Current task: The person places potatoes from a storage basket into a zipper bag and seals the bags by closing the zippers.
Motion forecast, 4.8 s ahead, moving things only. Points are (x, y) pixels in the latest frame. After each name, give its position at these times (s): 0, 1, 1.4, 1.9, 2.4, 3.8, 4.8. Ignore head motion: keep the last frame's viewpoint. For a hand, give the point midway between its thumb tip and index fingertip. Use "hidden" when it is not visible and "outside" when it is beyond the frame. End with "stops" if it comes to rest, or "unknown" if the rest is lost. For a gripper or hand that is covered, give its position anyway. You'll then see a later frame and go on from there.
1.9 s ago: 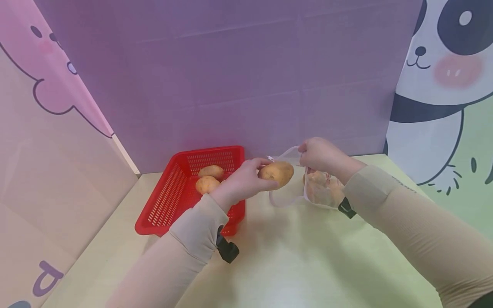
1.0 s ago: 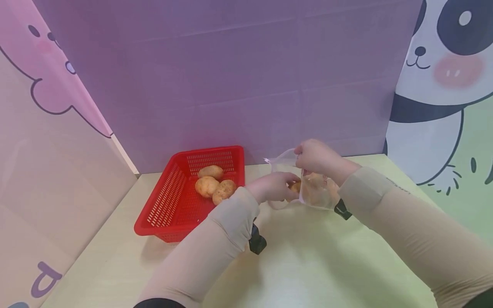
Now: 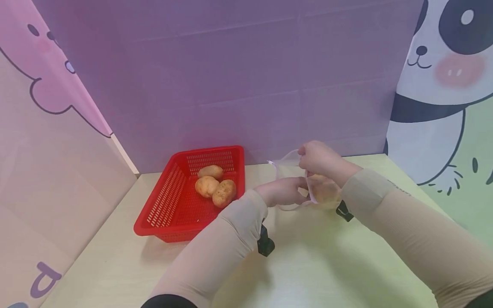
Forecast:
large speckled potato: (224, 193) (224, 193) (224, 193) (224, 193) (224, 193) (225, 189) (247, 171)
left hand: (305, 196) (297, 176) (294, 180) (261, 167) (218, 167) (221, 184) (233, 170)

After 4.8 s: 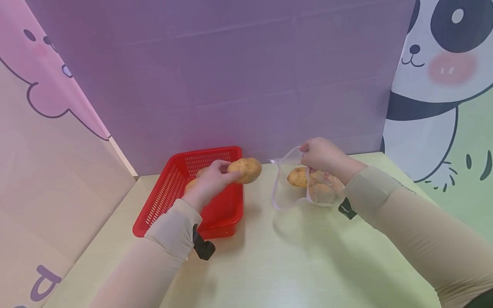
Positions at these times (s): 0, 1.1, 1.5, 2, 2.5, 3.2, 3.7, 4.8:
large speckled potato: (244, 171) (293, 185) (301, 185) (308, 188) hidden hidden hidden hidden
left hand: (231, 170) (284, 184) (294, 190) (300, 195) (304, 194) (271, 175) (233, 166) (191, 168)

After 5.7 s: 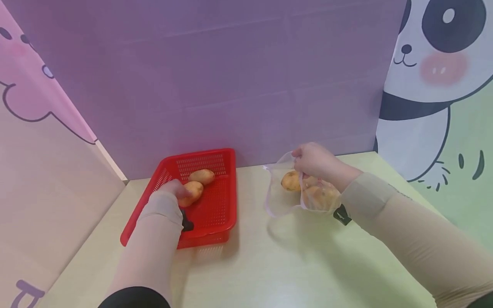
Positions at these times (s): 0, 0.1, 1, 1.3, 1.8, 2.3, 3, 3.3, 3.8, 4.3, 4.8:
pale yellow potato: (190, 193) (191, 194) (190, 164) (198, 154) (239, 158) (277, 188) (294, 186) (294, 184) (295, 186) (290, 192) (289, 194)
left hand: (189, 187) (189, 187) (185, 163) (191, 151) (230, 156) (267, 183) (292, 192) (289, 188) (289, 188) (283, 192) (264, 180)

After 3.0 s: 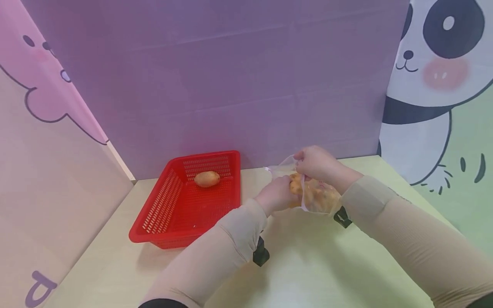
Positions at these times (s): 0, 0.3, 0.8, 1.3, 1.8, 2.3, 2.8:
left hand: (295, 192) (293, 189) (293, 189) (287, 192) (268, 180) (236, 165) (211, 156)

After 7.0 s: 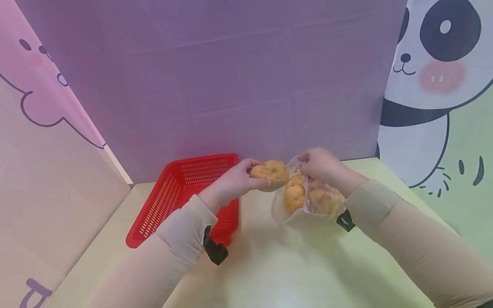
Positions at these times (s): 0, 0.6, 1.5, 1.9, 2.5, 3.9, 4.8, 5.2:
pale yellow potato: (294, 198) (294, 198) hidden hidden hidden (307, 204) (294, 181) (286, 178)
oblong tan potato: (270, 175) (287, 182) (298, 180) (299, 180) (300, 178) (304, 183) hidden hidden
clear zipper bag: (307, 192) (307, 190) (308, 188) (307, 189) (308, 189) (308, 194) (296, 172) (287, 178)
left hand: (259, 176) (276, 181) (294, 186) (296, 181) (290, 183) (272, 175) (249, 161) (235, 154)
right hand: (292, 165) (293, 162) (290, 162) (289, 163) (292, 162) (308, 205) (323, 172) (326, 152)

